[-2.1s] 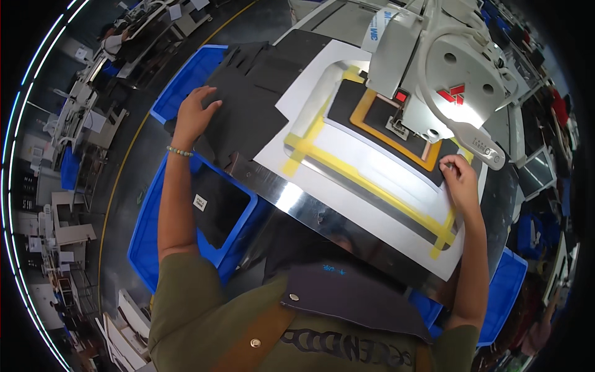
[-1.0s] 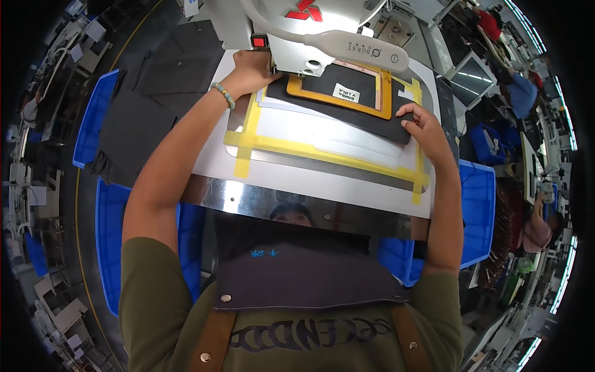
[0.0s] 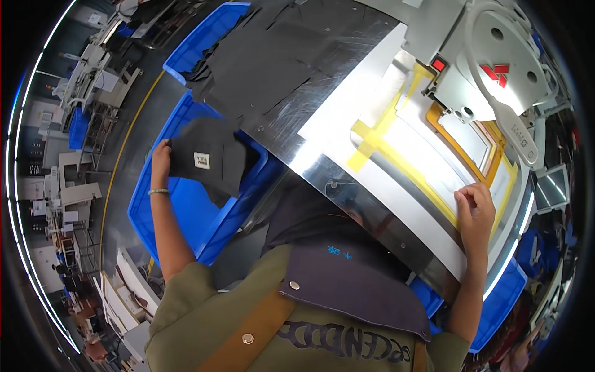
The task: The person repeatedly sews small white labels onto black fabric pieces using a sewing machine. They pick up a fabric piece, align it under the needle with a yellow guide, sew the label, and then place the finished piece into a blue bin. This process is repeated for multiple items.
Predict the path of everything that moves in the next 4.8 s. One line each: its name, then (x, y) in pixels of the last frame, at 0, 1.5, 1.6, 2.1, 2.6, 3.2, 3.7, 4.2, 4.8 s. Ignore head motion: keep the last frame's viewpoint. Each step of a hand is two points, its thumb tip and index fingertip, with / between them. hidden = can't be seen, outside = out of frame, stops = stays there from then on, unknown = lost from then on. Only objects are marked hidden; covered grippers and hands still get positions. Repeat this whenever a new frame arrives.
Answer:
black fabric panel: hidden hidden hidden hidden hidden (260, 67) (261, 63) (306, 77) (321, 85)
left hand: (169, 148)/(174, 142) (400, 139)/(411, 118) (397, 139)/(412, 118) (405, 145)/(415, 121) (405, 141)/(413, 120) (410, 144)/(420, 116) (271, 108)/(277, 82) (299, 129)/(306, 125) (268, 128)/(278, 119)
right hand: (459, 197)/(463, 196) (465, 155)/(461, 151) (457, 150)/(453, 146) (450, 142)/(443, 136) (474, 168)/(470, 168) (477, 166)/(478, 172) (461, 181)/(457, 178) (385, 138)/(372, 105) (366, 134)/(362, 120)

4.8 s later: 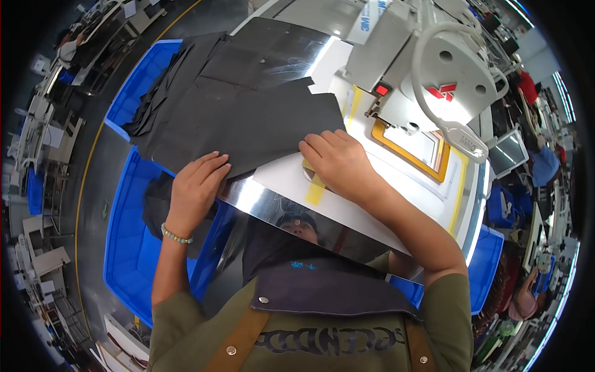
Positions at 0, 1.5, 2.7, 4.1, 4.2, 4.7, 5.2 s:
black fabric panel: (262, 126) (410, 144) stops
small black pocket piece with white label: hidden hidden hidden hidden (453, 269) (446, 270) (497, 240)
left hand: (218, 177)/(226, 167) (337, 141)/(346, 137) (326, 155)/(342, 135) (311, 129)/(322, 119) (312, 129)/(323, 119) (312, 134)/(325, 122) (319, 124)/(333, 110)
right hand: (315, 161)/(308, 149) (442, 197)/(441, 194) (422, 209)/(436, 189) (489, 227)/(491, 223) (476, 249)/(475, 250) (444, 265)/(449, 268) (500, 231)/(504, 224)

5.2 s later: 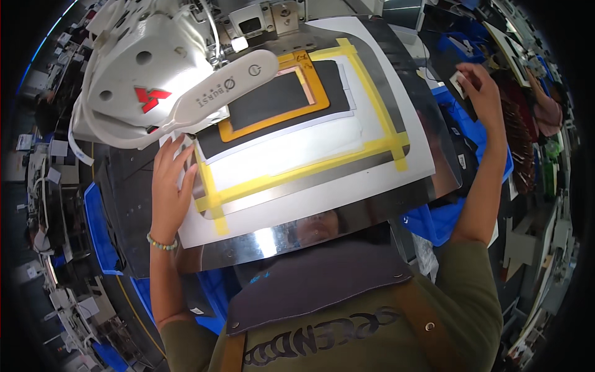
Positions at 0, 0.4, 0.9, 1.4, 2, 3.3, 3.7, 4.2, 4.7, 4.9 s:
black fabric panel: (271, 104) (261, 109) (262, 108) (272, 104) (270, 100) (265, 120) (266, 130) stops
small black pocket piece with white label: (462, 90) (257, 101) (255, 105) (263, 99) (263, 98) (260, 121) (266, 129) (272, 127) stops
left hand: (190, 169)/(190, 148) (206, 129)/(206, 121) (220, 126)/(227, 114) (204, 127)/(205, 117) (205, 125)/(207, 114) (189, 125)/(190, 106) (186, 139)/(187, 127) (278, 161)/(284, 132) (285, 162)/(289, 131) (287, 160)/(289, 130)
right hand: (460, 78)/(458, 67) (270, 84)/(259, 86) (253, 118)/(241, 118) (256, 126)/(236, 131) (256, 123)/(238, 128) (254, 125)/(235, 124) (278, 122)/(261, 117) (309, 128)/(305, 112) (308, 125)/(303, 109) (305, 123)/(303, 114)

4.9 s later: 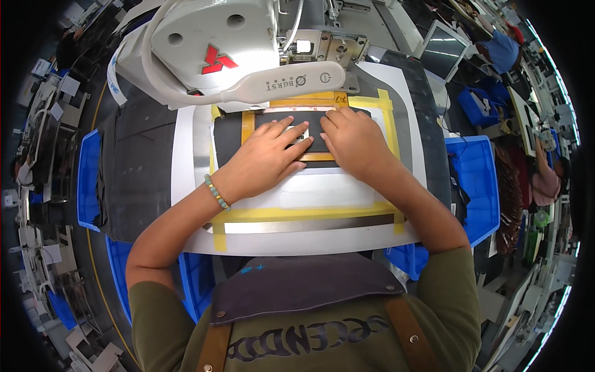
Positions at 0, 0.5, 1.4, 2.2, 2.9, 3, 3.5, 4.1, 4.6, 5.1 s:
black fabric panel: (290, 136) (281, 136) (240, 137) (242, 137) (240, 124) (238, 117) (238, 115) (236, 117) (254, 113) (295, 107)
small black pocket piece with white label: (297, 133) (281, 137) (225, 150) (224, 144) (228, 141) (227, 131) (241, 118) (241, 119) (241, 119) (299, 112)
left hand: (299, 166)/(309, 140) (301, 165)/(312, 136) (268, 151)/(273, 131) (255, 167)/(267, 152) (251, 148)/(263, 135) (250, 142)/(262, 129) (238, 117)/(254, 113) (181, 110)/(174, 97) (194, 119)/(195, 121) (238, 113)/(234, 107)
right hand: (326, 138)/(326, 129) (323, 137)/(321, 131) (295, 146)/(292, 133) (286, 179)/(277, 161) (279, 172)/(272, 151) (278, 167)/(272, 148) (296, 114)/(296, 103) (289, 100)/(289, 92) (324, 110)/(316, 108) (360, 116)/(361, 115)

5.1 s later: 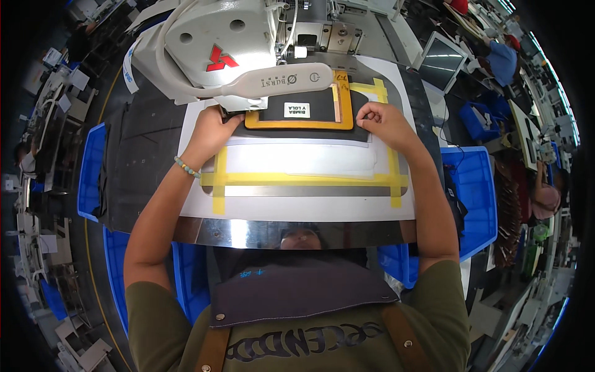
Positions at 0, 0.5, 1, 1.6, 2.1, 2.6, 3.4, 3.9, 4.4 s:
black fabric panel: (296, 112) (245, 156) (163, 220) (168, 264) (139, 260) stops
small black pocket piece with white label: (297, 110) (242, 170) (149, 235) (161, 276) hidden hidden hidden hidden hidden
left hand: (242, 116)/(238, 111) (183, 166)/(189, 157) (113, 239)/(111, 226) (130, 275)/(130, 274) (193, 160)/(203, 149) (282, 153)/(285, 137) (265, 161)/(262, 130) (264, 155)/(259, 128) (266, 154)/(261, 127)
right hand: (359, 124)/(360, 123) (343, 163)/(340, 160) (362, 127)/(358, 128) (357, 137)/(351, 133) (322, 155)/(326, 146) (322, 143)/(326, 139) (287, 112)/(281, 113) (328, 108)/(322, 107) (341, 118)/(343, 121)

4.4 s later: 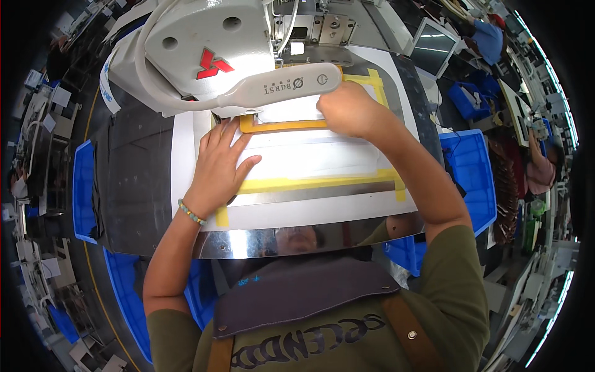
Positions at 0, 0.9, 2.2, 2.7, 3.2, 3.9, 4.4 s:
stack of black fabric panels: (117, 181) (104, 186) (99, 196) (124, 179) (144, 167) (105, 187) (112, 184)
left hand: (256, 158)/(248, 130) (105, 190)/(92, 183) (127, 197)/(116, 185) (95, 188)/(92, 189) (106, 195)/(106, 193) (117, 195)/(116, 194) (98, 180)/(97, 181)
right hand: (331, 111)/(333, 114) (391, 106)/(382, 97) (391, 109)/(384, 99) (389, 108)/(382, 98) (398, 113)/(391, 102) (388, 108)/(381, 97) (392, 107)/(387, 103)

